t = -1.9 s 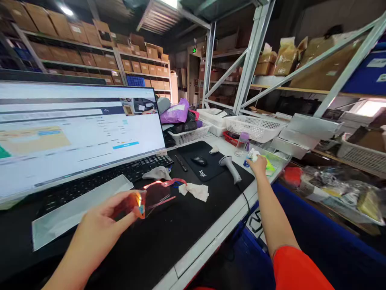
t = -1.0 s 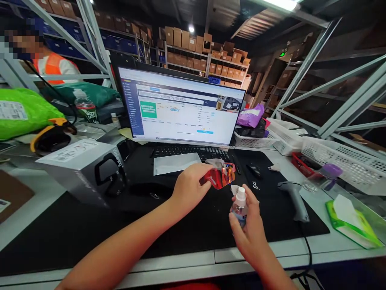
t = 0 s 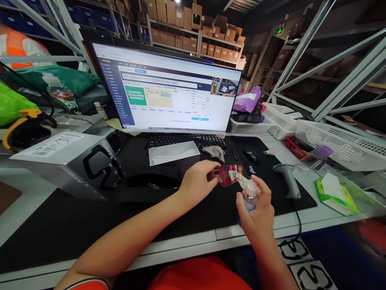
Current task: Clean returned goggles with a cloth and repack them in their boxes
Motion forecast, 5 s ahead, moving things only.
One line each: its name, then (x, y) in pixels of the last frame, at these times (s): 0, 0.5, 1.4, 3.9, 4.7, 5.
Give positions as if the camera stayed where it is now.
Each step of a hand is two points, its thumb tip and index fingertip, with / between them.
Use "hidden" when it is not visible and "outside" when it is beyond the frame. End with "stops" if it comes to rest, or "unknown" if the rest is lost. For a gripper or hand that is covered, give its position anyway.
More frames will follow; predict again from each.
red mirrored sports goggles: (228, 175) (219, 174) (223, 180) (212, 154) (196, 145) (191, 145)
small clear spray bottle: (249, 198) (229, 215) (250, 210) hidden (319, 173) (319, 173)
white cleaning tissue: (332, 185) (332, 185) (332, 185) (326, 133) (207, 133) (210, 133)
left hand: (215, 177)/(222, 168) (222, 170)/(221, 167) (225, 176)/(225, 170) (205, 158)/(208, 149) (192, 149)/(194, 136) (183, 149)/(189, 136)
right hand: (239, 195)/(250, 178) (221, 212)/(221, 195) (235, 206)/(245, 188) (306, 146)/(304, 142) (213, 147)/(201, 127) (195, 167)/(180, 150)

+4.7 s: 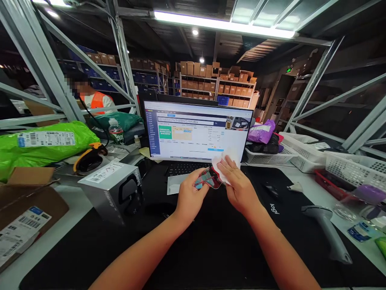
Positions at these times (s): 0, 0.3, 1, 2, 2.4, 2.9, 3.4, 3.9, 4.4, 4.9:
red mirrored sports goggles: (211, 178) (207, 178) (214, 173) (220, 178) (222, 181) (219, 183) (217, 183) (218, 188) (222, 200) (226, 205)
white cleaning tissue: (222, 168) (226, 167) (213, 207) (218, 197) (239, 182) (240, 180) (237, 180) (262, 177) (236, 219) (244, 223)
left hand: (207, 182)/(209, 170) (200, 182)/(205, 169) (209, 181)/(207, 172) (215, 189)/(213, 172) (215, 188)/(218, 177) (215, 188)/(222, 176) (212, 188)/(219, 176) (206, 188)/(217, 177) (215, 196)/(221, 190) (213, 195)/(223, 190)
right hand: (228, 181)/(216, 163) (210, 201)/(197, 184) (217, 201)/(210, 178) (211, 194)/(227, 179) (231, 177)/(234, 172) (238, 171)/(239, 169) (233, 174)/(235, 172) (262, 179)/(274, 182) (235, 207)/(249, 204) (245, 212)/(258, 205)

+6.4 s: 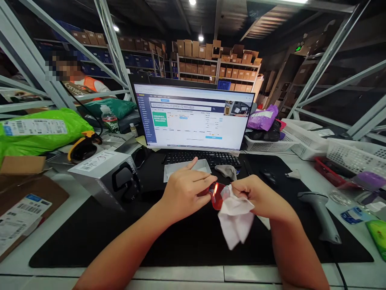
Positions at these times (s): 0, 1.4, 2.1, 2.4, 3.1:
red mirrored sports goggles: (218, 194) (212, 180) (217, 169) (219, 170) (223, 168)
white cleaning tissue: (235, 216) (214, 204) (220, 202) (216, 203) (216, 200)
left hand: (210, 187)/(218, 183) (210, 185)/(218, 183) (210, 185)/(210, 170) (211, 183)/(214, 172) (210, 179)/(212, 173)
right hand: (238, 201)/(248, 199) (222, 195)/(233, 198) (220, 188)/(235, 193) (222, 189)/(233, 198) (216, 185)/(235, 193)

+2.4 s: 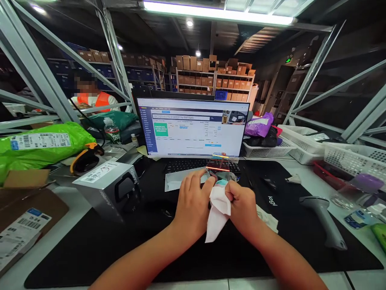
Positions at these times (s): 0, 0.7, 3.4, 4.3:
red mirrored sports goggles: (219, 177) (223, 175) (219, 181) (230, 196)
white cleaning tissue: (218, 209) (217, 206) (204, 214) (263, 187)
left hand: (212, 190)/(215, 179) (211, 186)/(213, 180) (208, 188)/(209, 190) (211, 194)/(216, 199)
right hand: (223, 195)/(234, 204) (217, 191)/(236, 199) (214, 201)/(231, 219) (261, 191)/(274, 194)

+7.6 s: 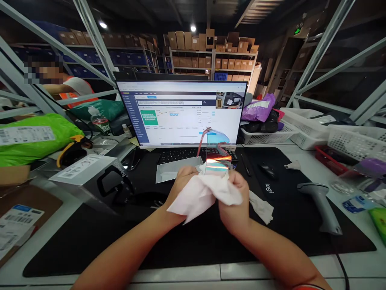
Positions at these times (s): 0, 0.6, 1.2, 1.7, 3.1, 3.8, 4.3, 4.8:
red mirrored sports goggles: (216, 161) (205, 151) (210, 156) (207, 158) (192, 149) (208, 153) (211, 154) (222, 161)
white cleaning tissue: (204, 194) (245, 170) (230, 183) (207, 176) (228, 172) (207, 179) (209, 181) (224, 176)
left hand: (207, 182)/(203, 188) (193, 183)/(196, 192) (201, 187)/(204, 196) (206, 183)/(206, 192) (189, 177)/(195, 184) (201, 182)/(200, 192) (202, 181)/(202, 190) (210, 189)/(208, 192)
right hand: (208, 185)/(229, 192) (252, 162)/(257, 147) (233, 180)/(234, 184) (206, 180)/(222, 176) (229, 177)/(246, 174) (213, 176)/(226, 178) (201, 189)/(226, 183) (224, 164)/(238, 170)

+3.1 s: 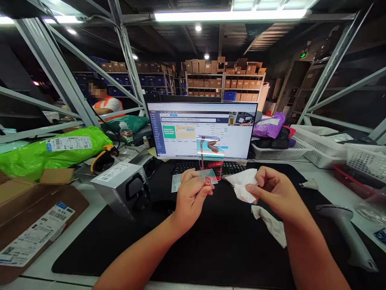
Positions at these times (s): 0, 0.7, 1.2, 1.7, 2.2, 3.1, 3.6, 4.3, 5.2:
red mirrored sports goggles: (212, 161) (225, 165) (227, 167) (237, 173) (239, 176) (216, 178) (216, 180) (221, 187) (209, 176)
white cleaning tissue: (244, 184) (225, 189) (227, 190) (240, 187) (250, 189) (215, 205) (215, 189) (221, 193) (212, 190)
left hand: (210, 185)/(213, 193) (219, 191)/(217, 202) (219, 191)/(218, 200) (226, 199)/(224, 202) (227, 204)/(225, 204) (209, 186)/(209, 167) (213, 190)/(211, 165) (217, 198)/(222, 170) (209, 185)/(208, 162)
right hand: (245, 188)/(261, 187) (231, 186)/(241, 189) (220, 197)/(241, 194) (240, 176)/(252, 183) (249, 184)/(268, 186) (227, 209)/(231, 215) (223, 186)/(220, 178) (229, 187)/(226, 178) (215, 196)/(226, 193)

